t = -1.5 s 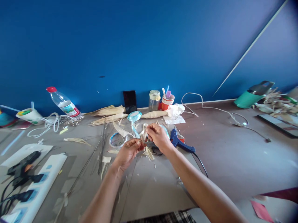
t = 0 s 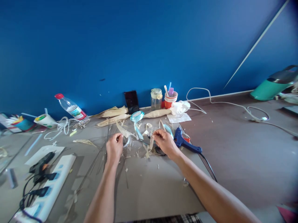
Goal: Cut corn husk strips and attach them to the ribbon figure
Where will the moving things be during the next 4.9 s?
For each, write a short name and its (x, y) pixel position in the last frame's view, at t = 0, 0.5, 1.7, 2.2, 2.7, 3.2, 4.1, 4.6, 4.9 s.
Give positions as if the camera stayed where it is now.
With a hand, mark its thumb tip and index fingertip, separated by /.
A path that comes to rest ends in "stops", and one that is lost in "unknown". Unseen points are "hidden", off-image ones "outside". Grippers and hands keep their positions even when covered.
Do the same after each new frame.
black-handled scissors: (158, 151) (158, 151) (158, 151) (155, 145) (156, 137) (147, 143) (144, 145) stops
small corn husk strip: (151, 142) (151, 143) (145, 142) (138, 139) (137, 139) (135, 137) stops
left hand: (122, 136)/(123, 135) (120, 136)/(123, 134) (147, 144)/(144, 148) (140, 140)/(138, 144) (140, 140)/(137, 144) (138, 138)/(136, 143) stops
right hand: (153, 135)/(153, 138) (152, 136)/(153, 138) (153, 138)/(152, 135) (160, 148)/(157, 144) (162, 141)/(158, 134) (149, 146)/(145, 138) (147, 150)/(142, 141) stops

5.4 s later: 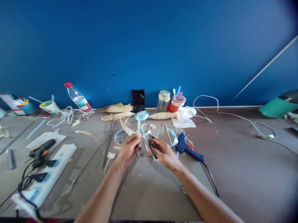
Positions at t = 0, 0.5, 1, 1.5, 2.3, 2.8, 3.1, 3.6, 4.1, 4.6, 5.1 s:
black-handled scissors: (150, 145) (149, 145) (149, 145) (149, 145) (154, 142) (153, 146) (152, 151) (153, 152) (153, 152) (152, 149) (152, 148)
small corn husk strip: (139, 136) (140, 138) (140, 138) (140, 137) (143, 137) (145, 139) (146, 141) (149, 141) (148, 140) (137, 137) (137, 137)
left hand: (142, 138)/(139, 142) (143, 140)/(140, 144) (143, 140)/(139, 144) (142, 140)/(138, 144) (144, 139)/(142, 141) (145, 139)/(143, 141) (144, 140)/(144, 142) (146, 139)/(146, 139) (149, 141)/(148, 142) (140, 137)/(140, 141) (139, 137)/(140, 141)
right hand: (149, 149)/(147, 142) (151, 149)/(146, 144) (150, 150)/(146, 144) (151, 149)/(145, 143) (155, 146)/(155, 139) (154, 149)/(154, 148) (156, 146)/(153, 148) (155, 142)/(155, 146) (153, 142)/(153, 146) (154, 152)/(155, 151) (154, 151)/(154, 148)

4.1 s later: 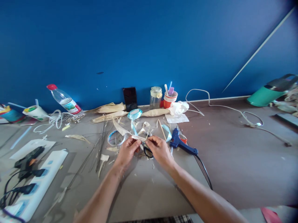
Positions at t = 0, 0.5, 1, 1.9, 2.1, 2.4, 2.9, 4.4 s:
black-handled scissors: (147, 151) (146, 148) (145, 147) (143, 146) (148, 141) (147, 148) (146, 150) (140, 152)
small corn husk strip: (140, 139) (129, 137) (130, 137) (131, 138) (129, 137) stops
left hand: (141, 140)/(141, 142) (132, 137)/(132, 140) (131, 137)/(133, 141) (132, 137)/(133, 137) (130, 137)/(131, 138) stops
right hand: (146, 141)/(146, 145) (148, 151)/(149, 149) (148, 149)/(148, 146) (142, 146)/(139, 144) (145, 145)/(142, 140) (144, 152)/(143, 150) (143, 154)/(141, 151) (139, 155)/(137, 152)

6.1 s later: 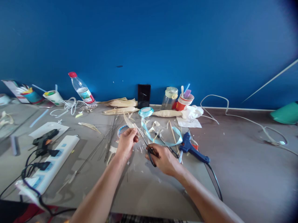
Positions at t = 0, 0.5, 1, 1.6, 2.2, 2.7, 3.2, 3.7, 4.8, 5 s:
black-handled scissors: (149, 149) (149, 148) (149, 148) (150, 148) (150, 147) (150, 147) (150, 147) (151, 148) (157, 142) (158, 139)
small corn husk strip: (134, 127) (134, 126) (134, 126) (137, 128) (139, 129) (139, 129) (139, 129) (140, 129) (141, 131) (142, 132)
left hand: (139, 128)/(137, 133) (139, 128)/(137, 133) (139, 128)/(137, 133) (141, 129)/(139, 135) (143, 131)/(141, 137) stops
right hand: (148, 155)/(148, 154) (147, 155)/(147, 153) (148, 154)/(149, 155) (148, 155)/(147, 153) (148, 153)/(148, 153) (149, 153)/(148, 153) (150, 152)/(149, 153) (149, 153)/(148, 151) (154, 146)/(155, 140) (157, 145)/(159, 136)

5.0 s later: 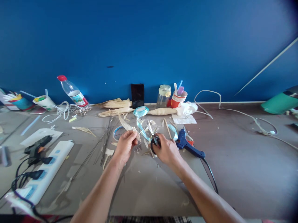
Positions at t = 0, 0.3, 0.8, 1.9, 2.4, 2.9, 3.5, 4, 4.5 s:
black-handled scissors: (154, 138) (154, 136) (154, 137) (152, 138) (153, 138) (153, 140) (151, 140) (149, 149) (151, 151)
right hand: (153, 144)/(155, 135) (154, 143)/(155, 135) (154, 143)/(156, 133) (155, 144)/(155, 137) (154, 144)/(154, 144) (154, 145)/(156, 145) (154, 143)/(154, 144) (151, 149)/(154, 153) (149, 143)/(148, 140)

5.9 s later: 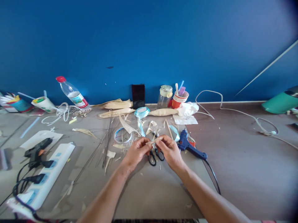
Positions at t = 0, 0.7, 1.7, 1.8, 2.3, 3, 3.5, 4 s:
thin metal wire: hidden hidden hidden hidden hidden hidden (123, 132) (148, 145)
left hand: (152, 143)/(151, 146) (129, 132)/(129, 135) (124, 134)/(124, 137) (124, 133)/(124, 137) (128, 132)/(128, 135) (120, 134)/(119, 135) (124, 132)/(123, 134) (148, 147)/(148, 149)

